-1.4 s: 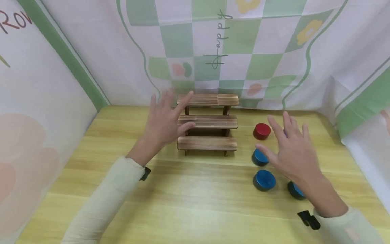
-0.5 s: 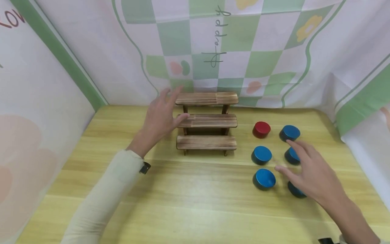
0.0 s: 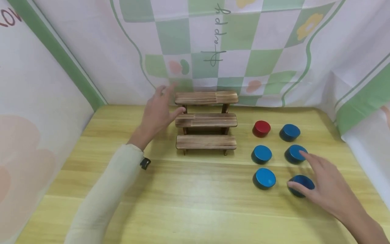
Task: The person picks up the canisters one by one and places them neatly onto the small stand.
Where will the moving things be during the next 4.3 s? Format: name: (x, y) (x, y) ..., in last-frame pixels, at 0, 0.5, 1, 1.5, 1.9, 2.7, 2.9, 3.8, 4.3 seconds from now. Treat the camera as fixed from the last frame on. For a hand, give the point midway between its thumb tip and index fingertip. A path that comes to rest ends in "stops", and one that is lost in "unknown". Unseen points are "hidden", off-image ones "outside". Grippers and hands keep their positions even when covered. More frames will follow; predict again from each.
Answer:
blue round canister: (301, 185) (301, 185) (301, 185) (301, 185) (298, 184) (294, 176) (289, 171) (250, 139) (220, 113)
right hand: (302, 166) (304, 178) (302, 182) (299, 182) (300, 184) (298, 176) (294, 171) (256, 140) (228, 114)

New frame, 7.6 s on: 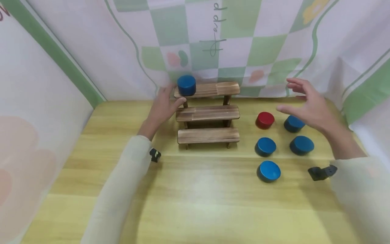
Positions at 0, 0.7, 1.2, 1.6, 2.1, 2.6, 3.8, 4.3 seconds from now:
blue round canister: (294, 123) (294, 123) (294, 123) (294, 123) (294, 123) (294, 123) (278, 93) (254, 82)
right hand: (290, 92) (326, 108) (326, 117) (318, 120) (307, 121) (301, 121) (285, 89) (260, 80)

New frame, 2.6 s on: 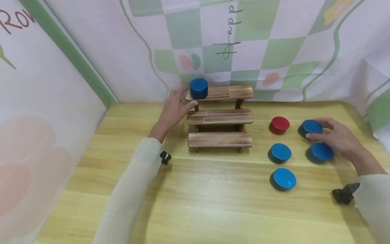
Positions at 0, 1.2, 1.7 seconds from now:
blue round canister: (310, 129) (294, 97) (269, 85)
right hand: (318, 127) (302, 93) (275, 83)

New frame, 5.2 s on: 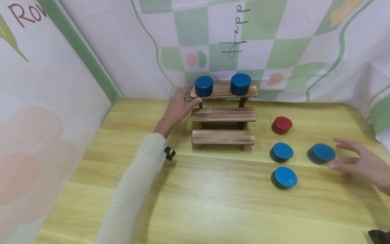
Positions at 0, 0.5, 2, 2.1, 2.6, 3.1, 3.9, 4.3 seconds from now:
blue round canister: (321, 153) (321, 153) (305, 137) (303, 137) (294, 134) (277, 125) (225, 112) (213, 108)
left hand: (206, 91) (206, 91) (206, 92) (206, 92) (204, 92) (206, 110) stops
right hand: (341, 149) (335, 150) (313, 136) (310, 135) (301, 132) (285, 124) (233, 110) (221, 107)

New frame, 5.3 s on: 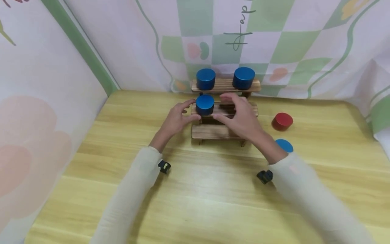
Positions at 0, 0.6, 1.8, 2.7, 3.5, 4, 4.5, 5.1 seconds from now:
red round canister: (282, 121) (282, 121) (282, 121) (284, 123) (281, 113) (270, 103) (250, 104) (243, 106)
right hand: (227, 106) (271, 111) (313, 119) (291, 120) (290, 112) (279, 103) (258, 101) (252, 104)

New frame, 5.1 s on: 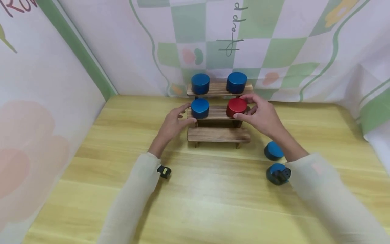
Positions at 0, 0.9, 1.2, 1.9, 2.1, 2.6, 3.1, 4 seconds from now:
blue round canister: (277, 173) (277, 173) (277, 173) (277, 173) (277, 173) (277, 173) (278, 173) (243, 142)
left hand: (202, 110) (197, 122) (198, 127) (202, 132) stops
right hand: (245, 106) (276, 115) (289, 129) (315, 163) (312, 172) (302, 176) (288, 174) (252, 141)

